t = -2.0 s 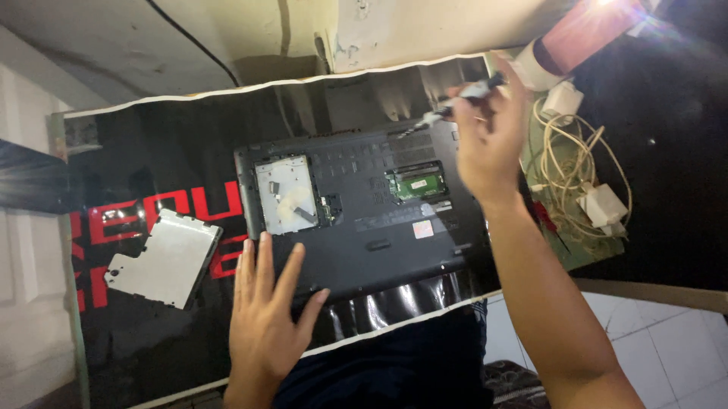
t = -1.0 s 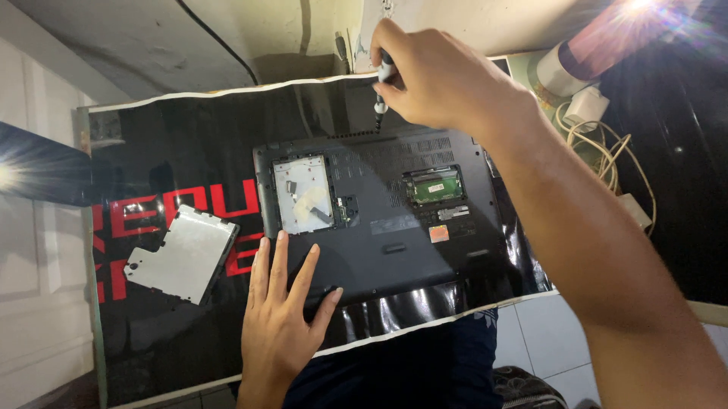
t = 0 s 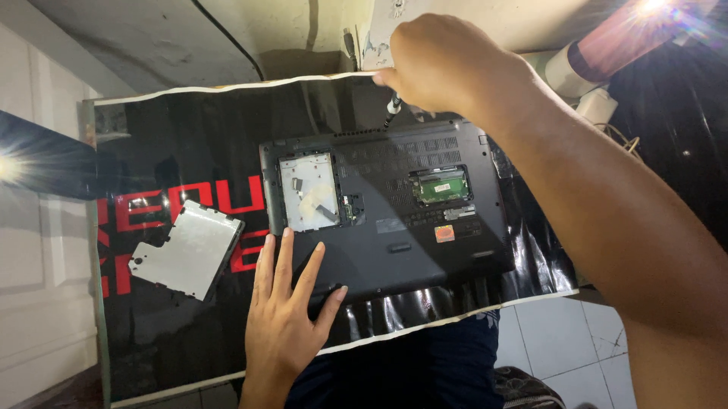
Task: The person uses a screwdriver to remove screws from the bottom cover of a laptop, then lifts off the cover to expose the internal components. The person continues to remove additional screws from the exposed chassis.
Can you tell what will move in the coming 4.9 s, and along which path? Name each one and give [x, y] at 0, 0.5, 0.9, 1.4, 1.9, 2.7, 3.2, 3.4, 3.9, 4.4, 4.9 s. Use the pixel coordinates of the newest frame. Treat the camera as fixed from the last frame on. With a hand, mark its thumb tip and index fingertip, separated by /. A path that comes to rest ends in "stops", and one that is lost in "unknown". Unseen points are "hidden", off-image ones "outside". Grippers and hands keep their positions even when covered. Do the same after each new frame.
black and white screwdriver: [395, 103] [392, 89] [389, 117] [394, 88] [398, 104] [403, 88] [400, 91] [400, 108] [406, 93] [467, 159] [420, 271]
left hand: [342, 289]/[322, 246] [342, 287]/[322, 246] [341, 290]/[321, 247] [342, 289]/[322, 246] [342, 288]/[322, 247] [342, 289]/[322, 246] [341, 288]/[321, 246] [342, 288]/[322, 246] [341, 287]/[321, 246] [311, 288]/[300, 265] [356, 277]/[361, 287]
right hand: [378, 77]/[435, 86] [392, 113]/[380, 68] [365, 105]/[416, 86] [413, 88]/[387, 93] [375, 75]/[433, 77] [388, 115]/[397, 78] [414, 96]/[393, 95] [384, 84]/[442, 101] [409, 97]/[401, 96] [463, 166]/[464, 156] [435, 276]/[436, 272]

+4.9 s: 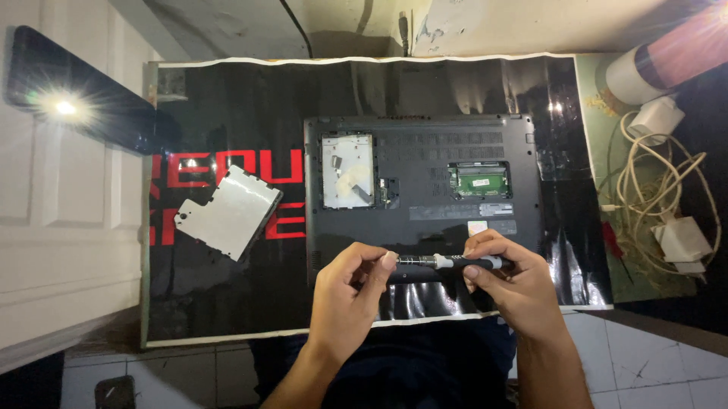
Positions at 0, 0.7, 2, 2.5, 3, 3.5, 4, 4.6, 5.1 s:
black and white screwdriver: [453, 261] [473, 252] [569, 71] [552, 74] [532, 86] [514, 86] [524, 91] [524, 89] [526, 74]
left hand: [390, 258]/[392, 269] [216, 274]/[207, 271] [355, 275]/[331, 226] stops
right hand: [466, 270]/[468, 266] [495, 259]/[499, 238] [561, 72]/[606, 32] [549, 71]/[582, 29] [538, 69]/[550, 65] [527, 75]/[513, 75] [505, 58]/[567, 77] [504, 68]/[561, 78] [563, 73]/[514, 77]

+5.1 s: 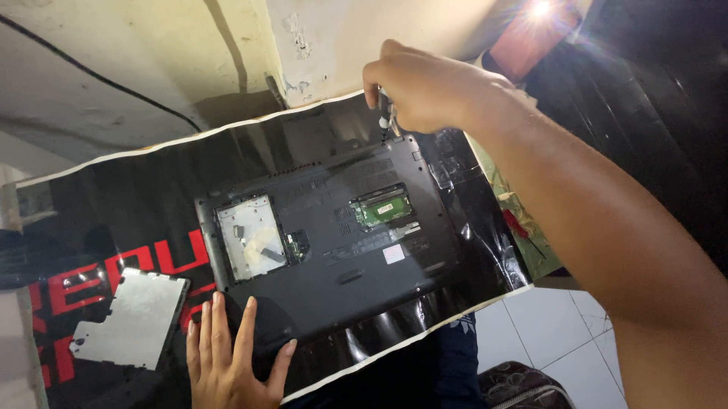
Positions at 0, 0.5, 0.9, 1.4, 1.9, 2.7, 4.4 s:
black and white screwdriver: [384, 109] [394, 120] [393, 120] [397, 108] [400, 113] [455, 216] [459, 110]
left hand: [291, 341]/[251, 300] [291, 342]/[252, 300] [290, 341]/[250, 300] [291, 342]/[251, 299] [292, 339]/[251, 300] [291, 347]/[288, 326] [137, 386]/[117, 386]
right hand: [413, 102]/[377, 114] [371, 97]/[428, 106] [407, 94]/[392, 114] [378, 126]/[400, 85] [413, 112]/[392, 117] [465, 229]/[462, 213] [467, 106]/[500, 74]

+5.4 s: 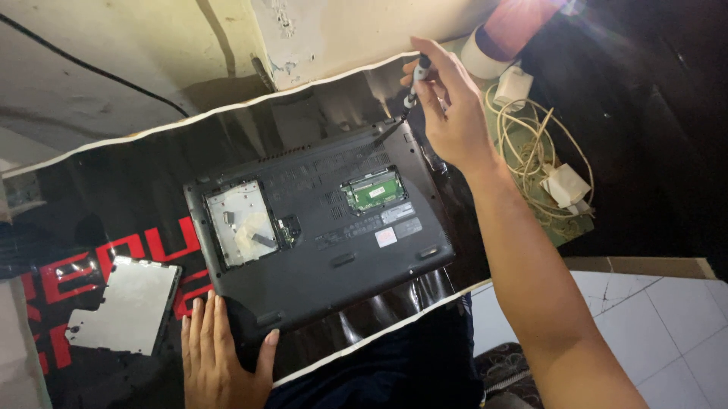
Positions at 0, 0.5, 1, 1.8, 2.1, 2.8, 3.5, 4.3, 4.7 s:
black and white screwdriver: [415, 86] [421, 80] [413, 82] [417, 76] [414, 78] [425, 78] [424, 83] [448, 73] [454, 74]
left hand: [276, 331]/[218, 298] [275, 329]/[217, 300] [275, 330]/[218, 299] [276, 329]/[218, 299] [275, 328]/[217, 299] [276, 330]/[217, 300] [275, 329]/[218, 300] [354, 280]/[330, 228] [376, 266]/[353, 214]
right hand: [422, 81]/[416, 46] [410, 81]/[419, 45] [423, 71]/[412, 34] [404, 79]/[408, 43] [398, 84]/[408, 38] [426, 77]/[432, 27] [410, 84]/[417, 51] [433, 79]/[485, 26] [438, 78]/[491, 26]

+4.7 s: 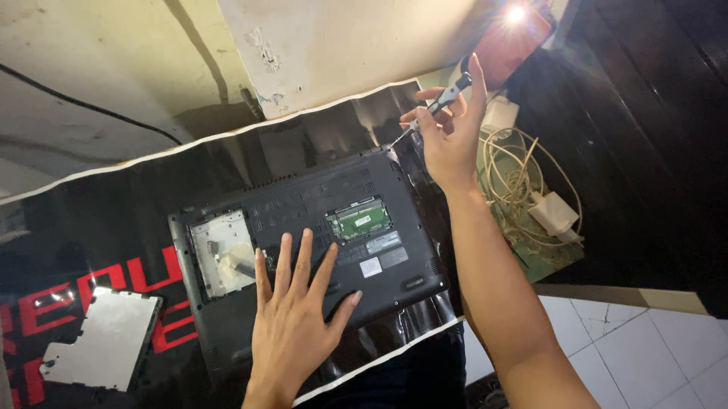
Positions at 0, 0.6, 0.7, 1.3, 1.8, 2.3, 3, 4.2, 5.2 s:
black and white screwdriver: [436, 106] [425, 114] [424, 116] [410, 124] [464, 103] [459, 113] [461, 97] [414, 143] [416, 141]
left hand: [358, 297]/[334, 244] [357, 296]/[334, 245] [357, 297]/[335, 245] [357, 297]/[335, 247] [374, 190]/[369, 167] [384, 162]/[380, 148] [384, 165]/[384, 153] [406, 170]/[410, 163] [414, 161]/[403, 150]
right hand: [421, 109]/[470, 62] [410, 119]/[439, 81] [409, 122]/[439, 82] [402, 130]/[417, 92] [456, 98]/[510, 61] [457, 110]/[491, 64] [447, 102]/[476, 57] [411, 148]/[408, 126] [405, 148]/[412, 123]

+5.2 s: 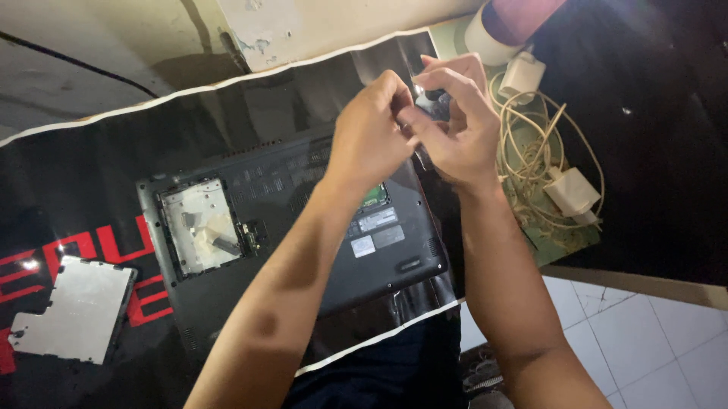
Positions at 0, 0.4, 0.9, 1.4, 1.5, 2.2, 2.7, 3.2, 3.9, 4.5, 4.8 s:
black and white screwdriver: [423, 102] [421, 99] [426, 98] [424, 99] [425, 106] [439, 88] [431, 86] [431, 92] [454, 84] [397, 126] [349, 157]
left hand: [420, 127]/[407, 113] [427, 130]/[419, 105] [430, 124]/[428, 104] [429, 135]/[408, 106] [418, 154]/[406, 117] [337, 222]/[305, 237] [104, 381]/[92, 383] [102, 377]/[85, 372] [249, 342]/[174, 296] [256, 343]/[176, 298] [257, 343]/[177, 296]
right hand: [409, 110]/[419, 79] [414, 102]/[419, 76] [434, 101]/[423, 66] [413, 104]/[424, 63] [428, 96]/[439, 49] [451, 69]/[478, 19] [437, 65]/[459, 35] [446, 68]/[468, 41] [469, 62]/[487, 39] [396, 121]/[420, 61] [348, 167]/[348, 110]

